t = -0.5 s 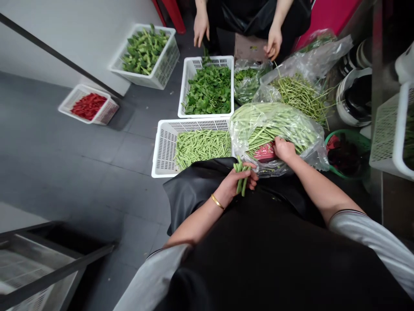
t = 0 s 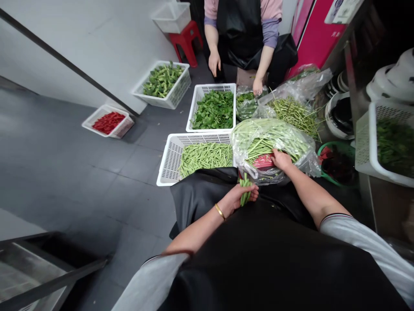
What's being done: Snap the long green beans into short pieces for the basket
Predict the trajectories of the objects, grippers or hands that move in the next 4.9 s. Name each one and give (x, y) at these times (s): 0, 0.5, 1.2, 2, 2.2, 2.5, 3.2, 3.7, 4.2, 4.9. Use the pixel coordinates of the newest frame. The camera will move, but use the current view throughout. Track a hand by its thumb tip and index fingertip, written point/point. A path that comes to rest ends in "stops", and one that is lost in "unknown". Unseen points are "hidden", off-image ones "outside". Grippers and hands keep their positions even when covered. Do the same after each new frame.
bunch of green bean pieces: (245, 190) (248, 178) (249, 178) (249, 176) (250, 183) (248, 185) (255, 186) (247, 180) (242, 179) (242, 178)
long green bean: hidden (264, 158) (271, 163) (254, 176) (261, 183) (260, 187) (265, 182) (257, 187) hidden hidden
long green bean: hidden hidden hidden hidden hidden hidden hidden hidden (268, 151) (252, 175)
left hand: (257, 186)/(256, 187) (261, 178)/(258, 177) (263, 179)/(261, 178) (260, 179)/(258, 177) (261, 188)/(261, 188) (259, 190)/(261, 196) (264, 193)/(258, 193) (258, 178)/(257, 180) (254, 177)/(255, 175) (256, 179)/(252, 176)
right hand: (271, 157)/(274, 152) (276, 156)/(274, 153) (276, 172)/(276, 174) (259, 193)/(261, 200) (262, 192)/(265, 197) (263, 195)/(261, 186) (263, 190)/(262, 188) (262, 174)/(263, 182) (273, 161)/(276, 162) (257, 186)/(260, 193)

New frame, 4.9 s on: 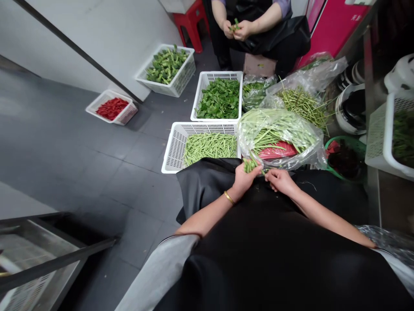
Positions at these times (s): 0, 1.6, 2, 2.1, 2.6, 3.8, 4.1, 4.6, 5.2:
bunch of green bean pieces: (250, 166) (257, 168) (249, 164) (251, 165) (255, 171) (253, 176) (255, 167) (258, 175) (253, 172)
long green bean: (259, 164) (264, 176) hidden hidden hidden hidden hidden hidden hidden
long green bean: hidden hidden hidden (258, 148) (271, 163) (267, 161) (265, 174) hidden hidden
left hand: (264, 167)/(259, 165) (270, 169)/(262, 173) (256, 159)/(255, 162) (256, 160)/(256, 162) (269, 171)/(264, 170) (263, 174)/(262, 176) (266, 173)/(258, 169) (270, 179)/(263, 173) (259, 165)/(259, 167)
right hand: (263, 175)/(266, 183) (269, 159)/(270, 170) (259, 164)/(264, 164) (257, 144)/(261, 149) (269, 161)/(271, 165) (264, 165)/(266, 166) (260, 185)/(265, 186) (260, 182)/(270, 187) (264, 174)/(267, 178)

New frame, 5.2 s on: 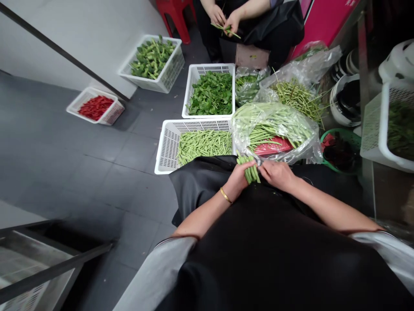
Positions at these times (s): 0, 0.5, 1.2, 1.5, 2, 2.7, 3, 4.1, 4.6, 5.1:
bunch of green bean pieces: (250, 169) (246, 166) (252, 178) (253, 180) (250, 176) (265, 186) (264, 184) hidden hidden hidden
bunch of green bean pieces: hidden hidden hidden hidden hidden hidden hidden (268, 158) (266, 166) (252, 172)
long green bean: hidden (270, 142) (261, 168) (276, 167) (266, 162) (268, 176) hidden hidden hidden hidden
left hand: (256, 162)/(256, 164) (256, 165)/(255, 162) (265, 174)/(263, 172) (262, 185)/(265, 182) (259, 172)/(258, 172) (264, 183)/(262, 183) (268, 183)/(266, 180) (269, 158)/(269, 164) (269, 169)/(271, 167) (262, 161)/(260, 164)
right hand: (262, 171)/(265, 175) (281, 145)/(283, 146) (266, 194)/(269, 199) (271, 186)/(276, 185) (263, 168)/(266, 170) (269, 176)/(278, 181) (270, 168)/(278, 178) (274, 174)/(278, 178) (270, 185)/(267, 180) (263, 170)/(270, 172)

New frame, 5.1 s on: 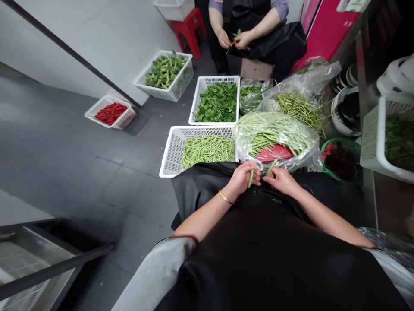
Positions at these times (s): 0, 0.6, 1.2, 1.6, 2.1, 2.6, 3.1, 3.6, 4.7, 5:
bunch of green bean pieces: (251, 178) (263, 180) (245, 167) (245, 164) (244, 176) (248, 168) (250, 170) (257, 180) (250, 172) (248, 172)
long green bean: hidden hidden hidden hidden (263, 148) (259, 167) (257, 163) (275, 160) hidden hidden
long green bean: hidden hidden hidden hidden hidden hidden hidden hidden (274, 145) (270, 155)
left hand: (261, 168)/(259, 171) (269, 181)/(266, 183) (248, 158)/(249, 163) (255, 163)/(253, 166) (254, 168)/(256, 170) (265, 170)/(261, 173) (265, 167)/(263, 168) (269, 171)/(265, 178) (253, 164)/(257, 166) (261, 166)/(261, 169)
right hand: (262, 177)/(269, 179) (267, 173)/(274, 181) (266, 173)/(268, 174) (267, 154)/(268, 157) (265, 150)/(264, 147) (268, 169)/(267, 173) (261, 189)/(268, 195) (267, 165)/(271, 169) (278, 150)/(283, 151) (275, 167)/(275, 171)

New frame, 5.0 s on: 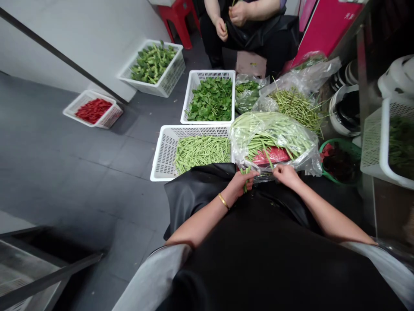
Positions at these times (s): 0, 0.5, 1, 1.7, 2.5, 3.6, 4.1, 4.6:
bunch of green bean pieces: (245, 179) (247, 182) (240, 183) (251, 181) (264, 173) (249, 177) (251, 185) (245, 180)
long green bean: (268, 158) (259, 172) (242, 169) (266, 169) hidden hidden hidden hidden
long green bean: hidden hidden hidden hidden hidden (264, 157) (271, 171) (267, 168)
left hand: (260, 173)/(259, 175) (261, 178)/(257, 179) (247, 164)/(245, 170) (261, 175)/(262, 182) (275, 179)/(267, 178) (262, 170)/(260, 172) (268, 183)/(267, 186) (259, 172)/(256, 174)
right hand: (273, 171)/(273, 175) (265, 198)/(267, 202) (260, 183)/(263, 187) (272, 184)/(264, 178) (274, 171)/(272, 175) (265, 173)/(267, 180) (263, 194)/(262, 189) (261, 178)/(261, 175)

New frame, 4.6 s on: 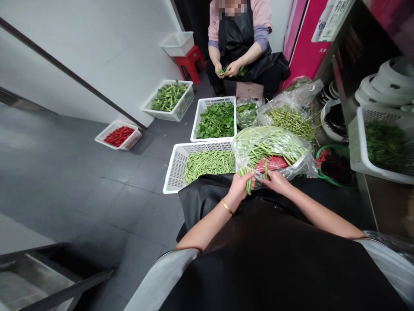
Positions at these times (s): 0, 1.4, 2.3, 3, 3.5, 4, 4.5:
bunch of green bean pieces: (246, 180) (246, 179) (254, 178) (253, 183) (245, 180) (254, 188) (248, 183)
long green bean: hidden (265, 152) (264, 174) (271, 166) (269, 182) (259, 194) hidden
left hand: (257, 172)/(256, 175) (254, 172)/(252, 177) (264, 172)/(262, 175) (266, 180)/(264, 181) (259, 177)/(256, 179) (265, 190)/(258, 189) (256, 177)/(253, 179)
right hand: (261, 180)/(261, 178) (270, 152)/(274, 155) (268, 190)/(276, 197) (264, 174)/(263, 176) (267, 195)/(274, 199) (268, 181)/(272, 185) (264, 190)/(266, 190)

